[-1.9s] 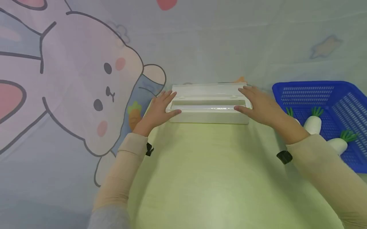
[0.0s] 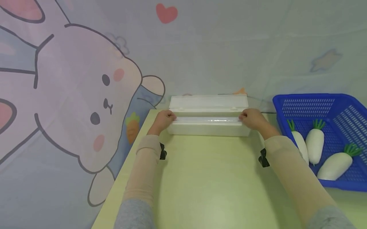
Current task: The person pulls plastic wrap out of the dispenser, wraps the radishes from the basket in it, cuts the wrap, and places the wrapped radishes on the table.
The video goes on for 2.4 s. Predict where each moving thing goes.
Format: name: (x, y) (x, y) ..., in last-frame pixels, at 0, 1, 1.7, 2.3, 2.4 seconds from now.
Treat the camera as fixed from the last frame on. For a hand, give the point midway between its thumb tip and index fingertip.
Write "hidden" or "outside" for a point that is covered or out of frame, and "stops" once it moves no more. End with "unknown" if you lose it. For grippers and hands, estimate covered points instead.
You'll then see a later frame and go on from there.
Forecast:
left hand: (175, 117) (175, 109) (174, 105) (173, 101) (172, 101)
right hand: (235, 117) (237, 108) (238, 104) (238, 99) (238, 99)

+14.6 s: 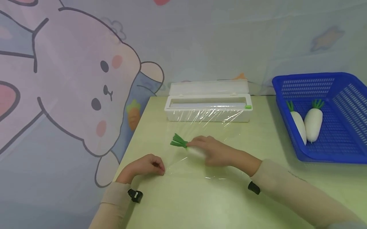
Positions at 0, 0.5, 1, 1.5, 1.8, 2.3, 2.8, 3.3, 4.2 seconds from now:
white radish with green leaves: (201, 150) (199, 161) (201, 164) (202, 162) (203, 162) (205, 159) (207, 154) stops
clear plastic wrap sheet: (204, 146) (203, 144) (204, 143) (204, 142) (204, 143) (204, 142) (204, 139) (206, 136) (206, 136)
left hand: (164, 169) (163, 169) (162, 165) (161, 163) (162, 163) (161, 162) (162, 157) (168, 138) (175, 139)
right hand: (197, 149) (195, 159) (196, 161) (203, 164) (215, 172) (226, 177) (228, 169) (231, 158) (230, 157)

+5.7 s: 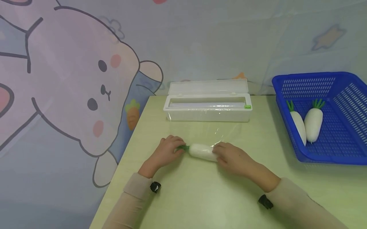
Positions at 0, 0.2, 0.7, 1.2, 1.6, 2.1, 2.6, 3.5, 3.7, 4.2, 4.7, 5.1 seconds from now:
white radish with green leaves: (206, 152) (206, 153) (206, 149) (206, 144) (206, 141) (207, 135) (208, 132) (208, 127) stops
clear plastic wrap sheet: (206, 135) (206, 135) (207, 132) (207, 128) (207, 126) (207, 123) (207, 122) (209, 119) (210, 119) stops
left hand: (184, 147) (184, 148) (187, 147) (188, 141) (188, 136) (190, 134) (190, 131) (190, 126) (193, 128) (219, 114) (244, 105) (244, 108)
right hand: (213, 153) (213, 152) (213, 144) (212, 139) (213, 138) (213, 130) (214, 131) (217, 127) (218, 126) (234, 114) (242, 108) (242, 107)

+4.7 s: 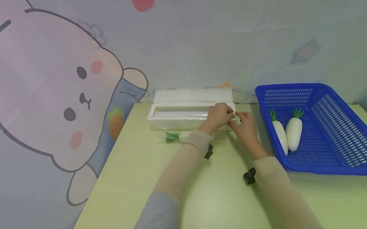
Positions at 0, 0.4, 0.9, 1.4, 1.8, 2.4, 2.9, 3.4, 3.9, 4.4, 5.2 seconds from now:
clear plastic wrap sheet: (189, 132) (189, 132) (189, 132) (189, 132) (189, 132) (184, 132) (184, 132) (183, 132) (182, 134) (181, 139) (185, 140)
green slide cutter: (234, 116) (233, 116) (216, 115) (150, 115) stops
left hand: (229, 113) (229, 116) (213, 115) (152, 115) (157, 115) (165, 118) (162, 118) (161, 119) (159, 124) (159, 134) (161, 141)
right hand: (227, 116) (227, 115) (227, 115) (226, 116) (225, 116) (222, 118) (223, 120) (224, 124) (224, 126) (224, 135) (221, 144)

